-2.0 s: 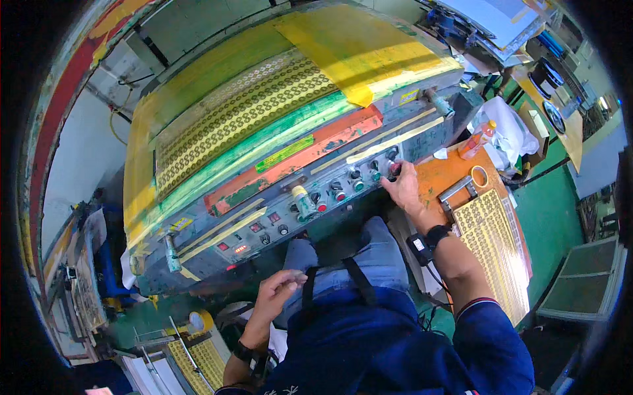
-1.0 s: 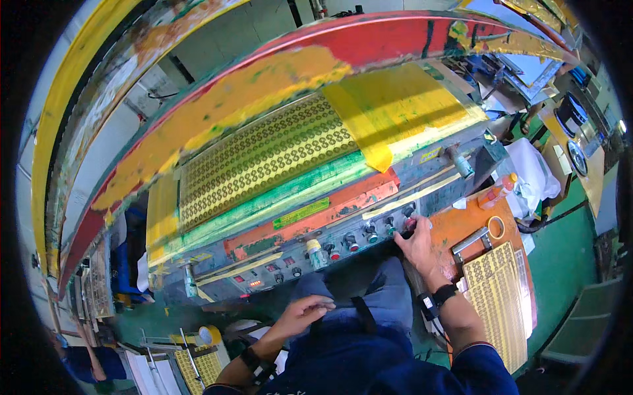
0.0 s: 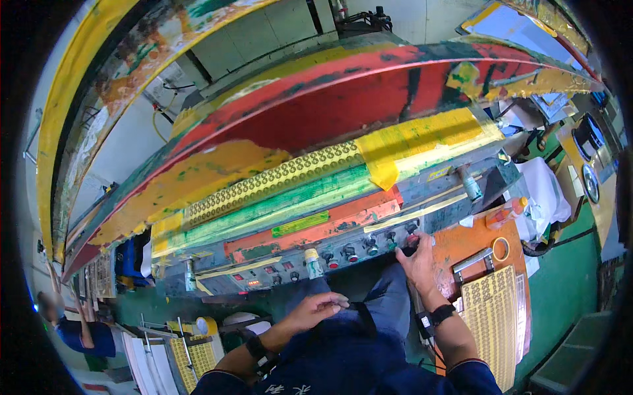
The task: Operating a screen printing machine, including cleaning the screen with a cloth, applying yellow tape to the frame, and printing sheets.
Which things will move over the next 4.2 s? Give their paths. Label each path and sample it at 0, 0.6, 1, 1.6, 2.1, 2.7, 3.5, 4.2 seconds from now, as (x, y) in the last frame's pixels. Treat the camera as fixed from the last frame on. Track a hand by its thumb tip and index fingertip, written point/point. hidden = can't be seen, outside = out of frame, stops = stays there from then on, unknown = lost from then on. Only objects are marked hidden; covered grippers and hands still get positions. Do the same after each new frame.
left hand: (337, 309)/(345, 299) (341, 306)/(350, 297) (341, 305)/(349, 299) (339, 312)/(347, 303) (338, 315)/(347, 306) (333, 331)/(342, 321) (327, 331)/(336, 320) (325, 108)/(344, 91)

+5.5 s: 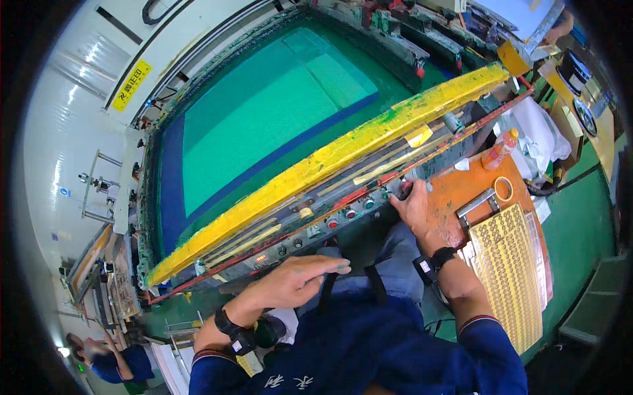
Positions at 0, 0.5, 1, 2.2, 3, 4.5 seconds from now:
strip of yellow tape: hidden hidden hidden (324, 32) (283, 26) hidden
left hand: (315, 279)/(347, 260) (321, 288)/(348, 270) (324, 279)/(346, 265) (271, 49)/(270, 30) (251, 17)/(248, 2) (253, 22)/(251, 8)
right hand: (393, 196)/(409, 181) (392, 196)/(408, 181) (396, 197)/(409, 184) (396, 207)/(409, 188) (396, 209)/(409, 188) (394, 212)/(405, 188)

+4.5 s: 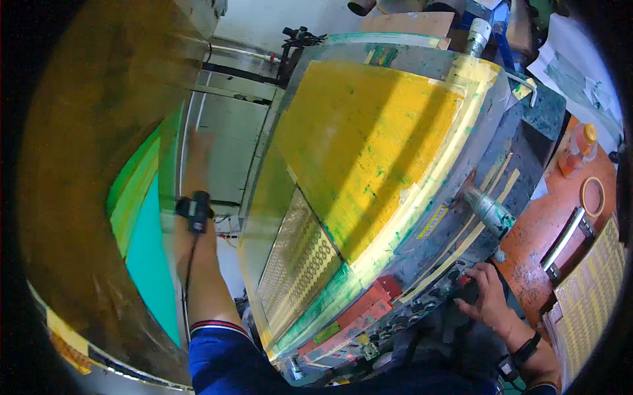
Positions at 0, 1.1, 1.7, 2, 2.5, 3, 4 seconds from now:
wide yellow tape roll: hidden (327, 384) (327, 384) (330, 388) outside (556, 220) (542, 234)
left hand: (212, 132)/(201, 118) outside (340, 392)/(327, 385) (336, 387)/(331, 385) outside outside outside/(368, 391)
right hand: (462, 303)/(470, 271) (450, 311)/(450, 298) (414, 376)/(415, 360) (410, 388)/(414, 373) outside (552, 235)/(558, 229) (541, 174)/(545, 172)

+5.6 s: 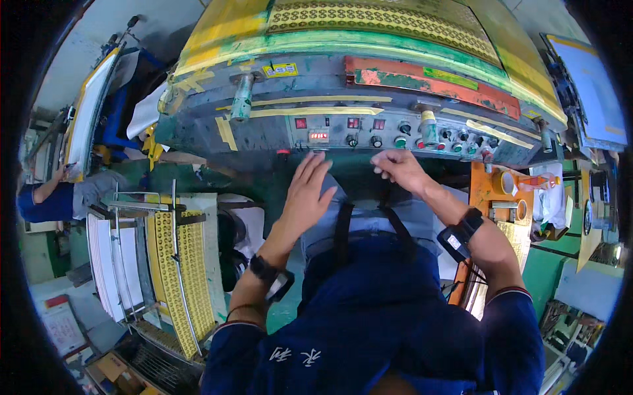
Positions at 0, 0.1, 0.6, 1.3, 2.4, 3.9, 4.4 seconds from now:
left hand: (334, 190)/(330, 166) (339, 173)/(332, 142) unknown
right hand: (374, 161)/(373, 166) (384, 166)/(382, 172) (397, 177)/(395, 182) (441, 153)/(434, 161) (458, 139)/(448, 152) (440, 195)/(435, 195) (501, 43)/(501, 48)

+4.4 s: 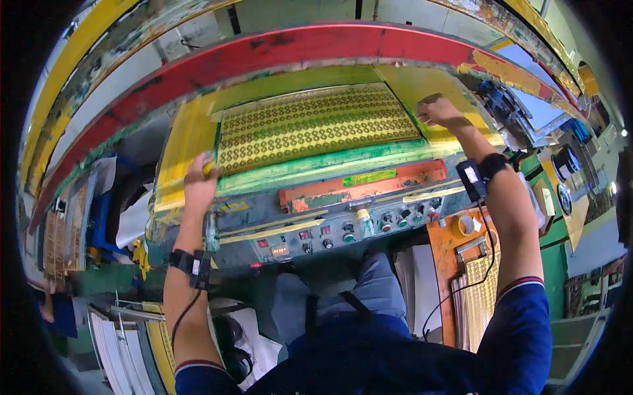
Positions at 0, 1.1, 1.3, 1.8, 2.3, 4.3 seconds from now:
left hand: (214, 167)/(207, 153) (214, 169)/(204, 153) (199, 165)/(191, 150) (181, 179)/(178, 167) (295, 283)/(297, 274) outside
right hand: (419, 109)/(420, 113) (444, 137)/(432, 127) (457, 140)/(445, 129) (489, 223)/(487, 223) (444, 257)/(445, 254) (153, 369)/(145, 367)

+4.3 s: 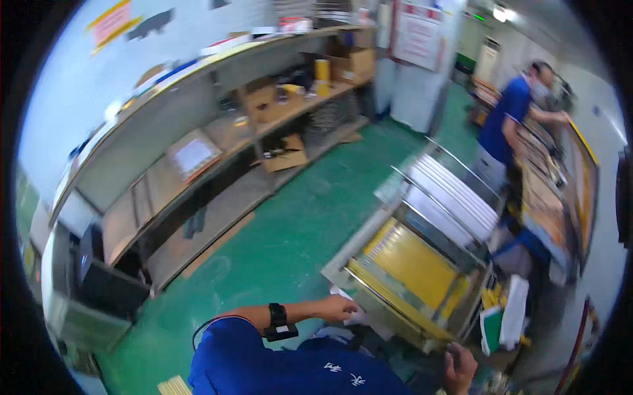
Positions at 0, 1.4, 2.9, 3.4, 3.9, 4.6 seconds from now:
white cloth: hidden (103, 107) (110, 105) (139, 99) (188, 95) (248, 293)
left hand: (349, 319)/(353, 312) (89, 128)/(90, 122) (105, 99)/(103, 100) unknown
right hand: (449, 355)/(454, 343) (200, 176)/(198, 171) (191, 162)/(192, 157) (186, 159)/(186, 154) (162, 119)/(173, 106) (233, 283)/(241, 286)

